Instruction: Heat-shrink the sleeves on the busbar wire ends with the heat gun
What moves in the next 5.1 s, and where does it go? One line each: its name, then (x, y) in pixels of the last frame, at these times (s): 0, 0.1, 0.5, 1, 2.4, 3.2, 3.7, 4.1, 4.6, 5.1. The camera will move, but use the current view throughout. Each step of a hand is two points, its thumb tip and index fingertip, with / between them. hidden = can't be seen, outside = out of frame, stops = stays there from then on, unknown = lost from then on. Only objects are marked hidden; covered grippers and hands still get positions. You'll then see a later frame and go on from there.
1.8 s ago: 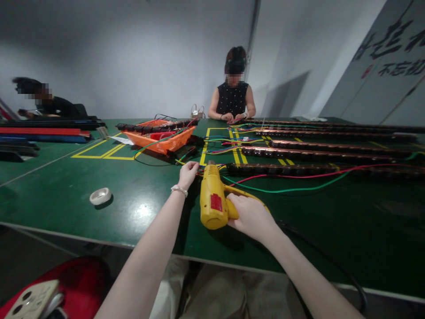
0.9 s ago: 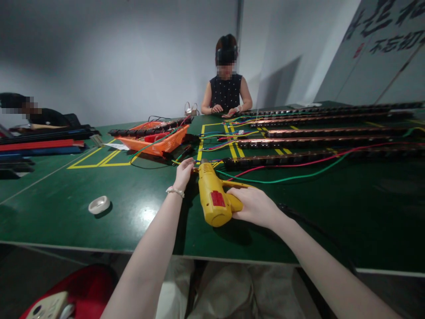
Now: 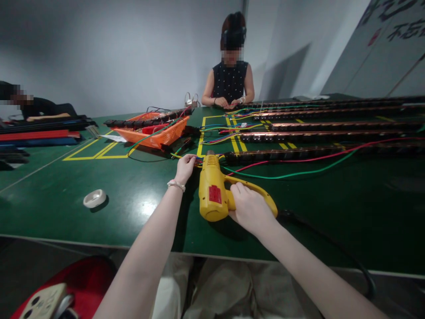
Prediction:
yellow heat gun: (216, 191) (212, 192) (205, 194) (215, 196) (204, 196) (229, 194) (218, 194) (199, 194) (213, 193) (219, 192)
black and copper busbar with wires: (309, 153) (309, 154) (319, 153) (327, 152) (322, 152) (325, 153) (313, 153) stops
left hand: (195, 157)/(198, 157) (195, 158)/(197, 158) (196, 158)/(197, 159) (203, 162)/(202, 159) (196, 160)/(197, 158) (195, 160)/(196, 161) stops
right hand: (232, 206)/(231, 197) (227, 206)/(226, 198) (220, 209)/(221, 198) (230, 209)/(230, 197) (220, 214)/(221, 199) (240, 215)/(238, 189) (220, 225)/(232, 203) (192, 230)/(212, 200) (210, 223)/(228, 202) (217, 222)/(234, 202)

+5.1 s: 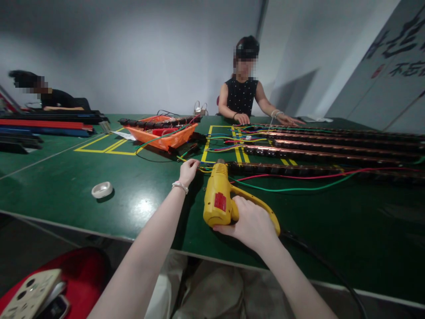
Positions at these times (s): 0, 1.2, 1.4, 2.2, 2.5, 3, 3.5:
yellow heat gun: (220, 198) (217, 200) (227, 199) (197, 199) (193, 199) (216, 200) (224, 207)
black and copper busbar with wires: (312, 171) (321, 172) (319, 171) (315, 172) stops
right hand: (216, 226)/(233, 209) (215, 229)/(230, 208) (226, 229)/(240, 210) (184, 229)/(210, 209) (181, 225)/(206, 209) (209, 231)/(229, 211) (218, 243)/(237, 218)

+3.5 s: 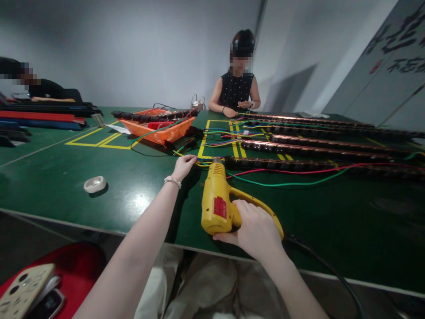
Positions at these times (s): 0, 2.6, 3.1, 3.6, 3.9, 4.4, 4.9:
black and copper busbar with wires: (309, 166) (323, 160) stops
black and copper busbar with wires: (317, 150) (332, 127) (387, 120) (398, 105) (396, 87) (364, 149) (362, 142)
left hand: (197, 158)/(198, 159) (252, 138)/(249, 128) (264, 137)/(282, 123) (246, 137)/(263, 119) (235, 142)/(249, 121) (252, 168)/(257, 154) (236, 168)/(231, 171)

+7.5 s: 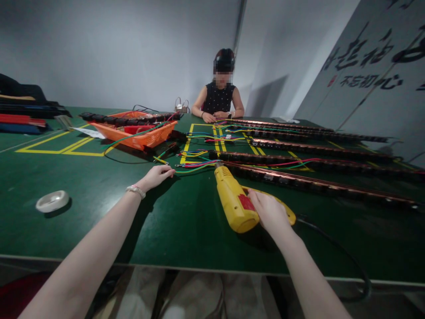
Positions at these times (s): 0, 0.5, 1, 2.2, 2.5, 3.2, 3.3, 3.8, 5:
yellow heat gun: (238, 201) (232, 199) (191, 212) (185, 212) (189, 211) (223, 202) (222, 202) (214, 206) (206, 220)
black and copper busbar with wires: (319, 186) (310, 184) (304, 183) (296, 180) (299, 180) (291, 179) (290, 179) (291, 178) (284, 183)
right hand: (252, 191)/(248, 193) (242, 190)/(240, 202) (202, 199)/(202, 210) (184, 178)/(186, 190) (188, 180)/(191, 189) (228, 188)/(223, 192) (227, 193)/(220, 192) (217, 198)/(211, 193) (215, 207)/(209, 206)

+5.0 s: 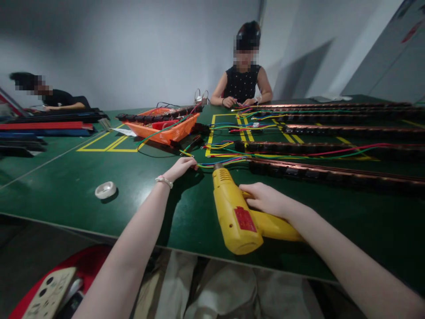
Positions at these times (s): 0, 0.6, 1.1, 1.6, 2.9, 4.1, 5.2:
yellow heat gun: (237, 214) (276, 215) (296, 211) (315, 208) (204, 210) (258, 196) (202, 209)
black and copper busbar with wires: (335, 175) (338, 176) (353, 176) (352, 165) (351, 165) (347, 166) (336, 164)
right hand: (245, 201)/(239, 200) (279, 205)/(275, 204) unknown

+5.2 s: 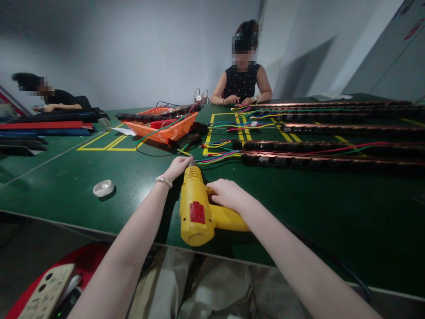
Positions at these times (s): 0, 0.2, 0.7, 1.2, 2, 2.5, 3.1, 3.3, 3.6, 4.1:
yellow heat gun: (199, 207) (199, 209) (238, 197) (252, 194) (200, 212) (242, 196) (254, 195) (241, 201) (211, 211) (209, 212)
black and copper busbar with wires: (331, 163) (331, 164) (337, 165) (335, 163) (341, 164) (340, 165) (341, 164) (335, 164) stops
right hand: (211, 196)/(209, 196) (213, 196)/(210, 196) (248, 190)/(241, 187) (260, 188)/(253, 186) (212, 199)/(211, 199) (251, 190)/(244, 187) (261, 188)/(254, 188) (249, 193)/(242, 192) (222, 199)/(218, 198) (220, 199)/(217, 198)

